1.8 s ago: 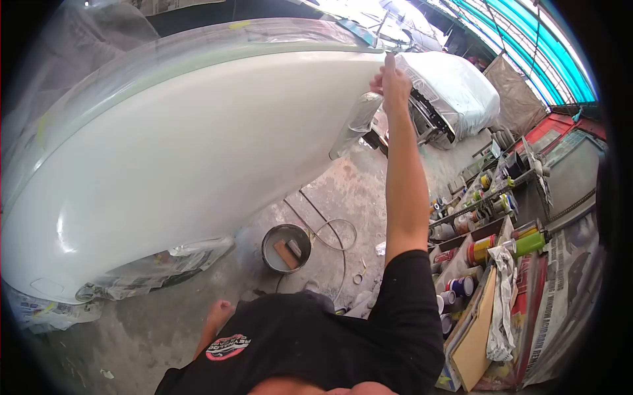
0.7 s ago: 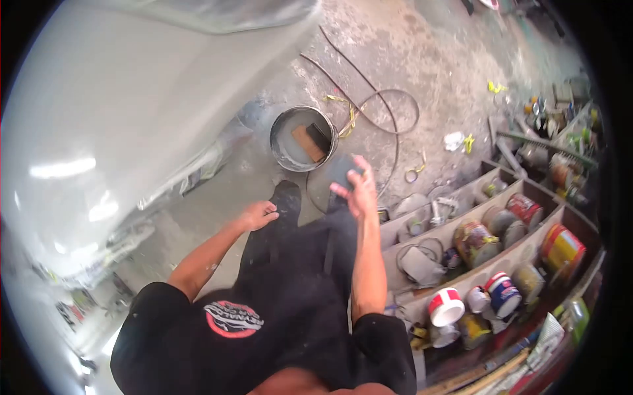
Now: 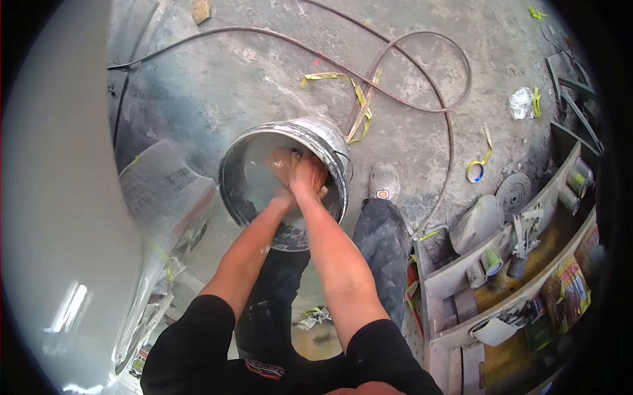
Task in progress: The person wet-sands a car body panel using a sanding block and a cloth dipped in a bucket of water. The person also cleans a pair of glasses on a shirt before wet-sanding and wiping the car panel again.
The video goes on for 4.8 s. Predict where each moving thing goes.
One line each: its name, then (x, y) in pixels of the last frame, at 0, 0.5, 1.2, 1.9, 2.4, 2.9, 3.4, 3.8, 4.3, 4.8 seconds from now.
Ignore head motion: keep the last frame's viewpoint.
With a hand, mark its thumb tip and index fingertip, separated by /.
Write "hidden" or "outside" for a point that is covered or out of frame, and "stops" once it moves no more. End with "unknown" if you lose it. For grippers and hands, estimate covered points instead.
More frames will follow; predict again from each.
dark sanding block with sandpaper: (316, 178) (286, 167) (336, 237) outside hidden hidden hidden hidden hidden hidden
left hand: (304, 192)/(295, 177) (294, 202)/(286, 197) (310, 210)/(292, 199) (149, 343)/(166, 329) unknown
right hand: (296, 162)/(307, 146) (286, 181)/(294, 161) (364, 229)/(340, 219) outside unknown

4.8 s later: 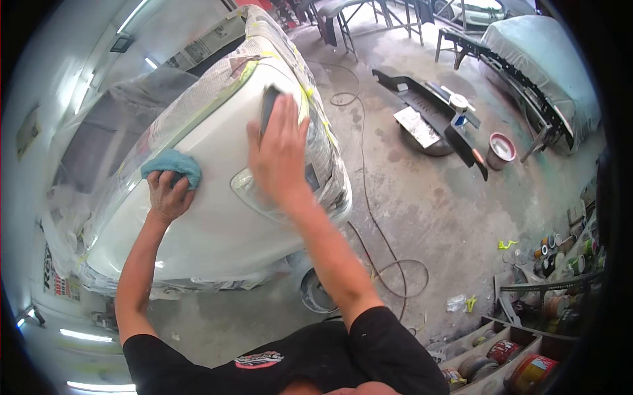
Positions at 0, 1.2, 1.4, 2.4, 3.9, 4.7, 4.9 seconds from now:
dark sanding block with sandpaper: (270, 109) (289, 80) (289, 82) (279, 110) (227, 166) (268, 122) (264, 134)
right hand: (250, 124)/(285, 96) (287, 85)/(291, 86) (283, 94)/(293, 91) (265, 120)/(288, 102) (225, 186)/(228, 148) (246, 136)/(286, 109) (244, 144)/(281, 118)

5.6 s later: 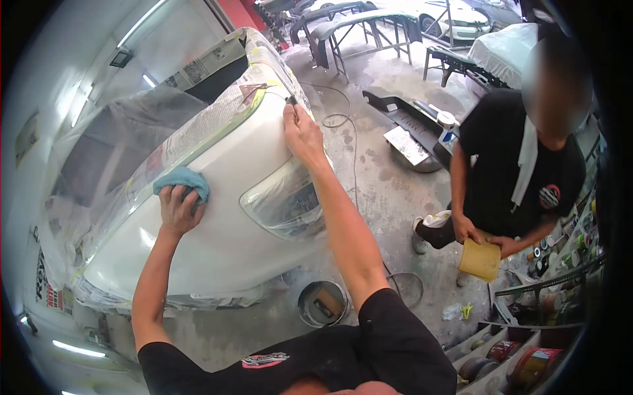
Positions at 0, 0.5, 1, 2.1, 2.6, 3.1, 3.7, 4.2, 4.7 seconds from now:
dark sanding block with sandpaper: (292, 107) (283, 120) (274, 118) (268, 147) (285, 133) (294, 127) (360, 161) (374, 176) (270, 141)
teal cloth: (182, 184) (182, 184) (182, 183) (176, 182) (177, 183) (181, 179) (260, 107) (268, 146) (169, 192)
left hand: (200, 205)/(197, 195) (199, 203)/(196, 192) (201, 202)/(198, 191) (196, 198)/(191, 188) (198, 197)/(192, 186) (214, 185)/(195, 171) (289, 120)/(285, 107) (278, 166)/(288, 154) (189, 187)/(175, 185)
right hand: (285, 111)/(292, 112) (277, 128)/(289, 109) (263, 131)/(281, 104) (246, 155)/(284, 139) (270, 137)/(297, 124) (298, 139)/(295, 116) (364, 162)/(353, 149) (384, 171)/(371, 164) (257, 157)/(276, 124)

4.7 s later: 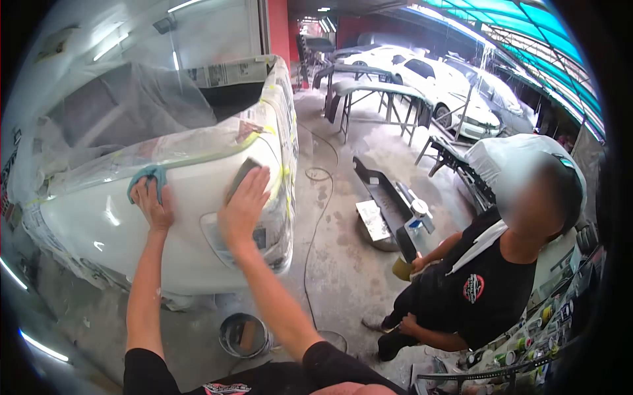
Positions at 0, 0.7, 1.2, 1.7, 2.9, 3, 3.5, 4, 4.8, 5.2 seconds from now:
dark sanding block with sandpaper: (244, 180) (231, 176) (248, 163) (268, 167) (272, 175) (270, 164) (273, 171) (218, 197) (249, 160) (259, 211)
teal cloth: (147, 182) (147, 182) (148, 182) (149, 182) (150, 181) (150, 181) (150, 181) (149, 183) (147, 184) (200, 163)
left hand: (166, 186)/(155, 178) (167, 187)/(158, 178) (167, 186)/(158, 177) (165, 188)/(156, 178) (165, 187)/(155, 178) (165, 188)/(156, 178) (164, 188)/(155, 178) (166, 189)/(156, 179) (166, 188)/(157, 180) (220, 178)/(219, 166)
right hand: (229, 189)/(255, 168) (216, 191)/(238, 168) (242, 163)/(261, 145) (266, 175)/(275, 158) (265, 182)/(279, 168) (266, 170)/(275, 157) (271, 182)/(278, 162) (228, 209)/(224, 182) (244, 160)/(251, 141) (259, 229)/(260, 206)

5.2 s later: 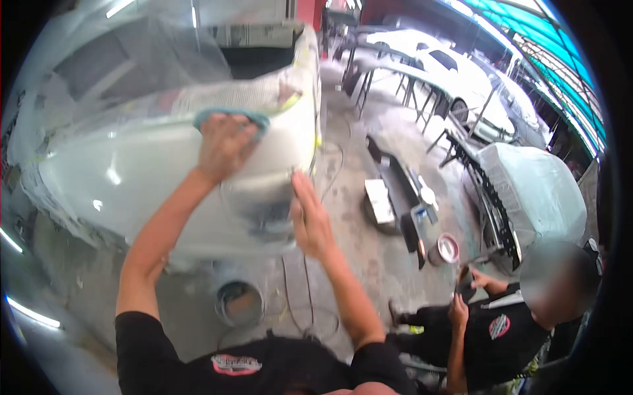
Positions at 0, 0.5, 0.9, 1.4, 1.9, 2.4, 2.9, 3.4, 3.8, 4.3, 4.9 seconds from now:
dark sanding block with sandpaper: (296, 184) (343, 187) (294, 123) (294, 124) (297, 123) (282, 134) (290, 134) (286, 133) (294, 131) (303, 126) (324, 125)
teal cloth: (231, 121) (281, 106) (147, 136) (138, 143) (137, 144) (138, 144) (139, 144) (137, 143) (139, 142) stops
left hand: (254, 141)/(255, 128) (297, 134)/(301, 122) (163, 143)/(157, 136) (152, 146)/(146, 139) stops
right hand: (293, 204)/(296, 178) (352, 192)/(346, 176) (287, 125)/(301, 104) (287, 128)/(294, 107) (291, 127)/(294, 104) (273, 151)/(275, 123) (279, 134)/(285, 110) (273, 148)/(278, 119) (288, 143)/(296, 120) (300, 141)/(306, 119) (315, 135)/(324, 121)

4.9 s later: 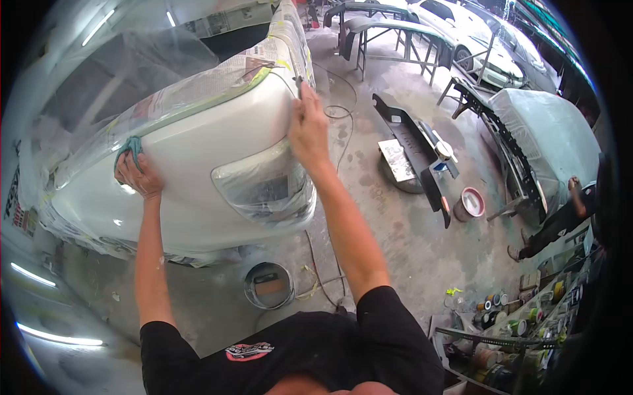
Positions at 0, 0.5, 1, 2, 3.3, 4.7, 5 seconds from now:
dark sanding block with sandpaper: (300, 91) (286, 111) (281, 96) (189, 145) (232, 122) (225, 132) (169, 154)
right hand: (291, 103)/(300, 87) (276, 120)/(293, 111) (287, 114)/(290, 95) (191, 161)/(191, 127) (229, 139)/(225, 106) (223, 154)/(222, 115) (166, 178)/(159, 146)

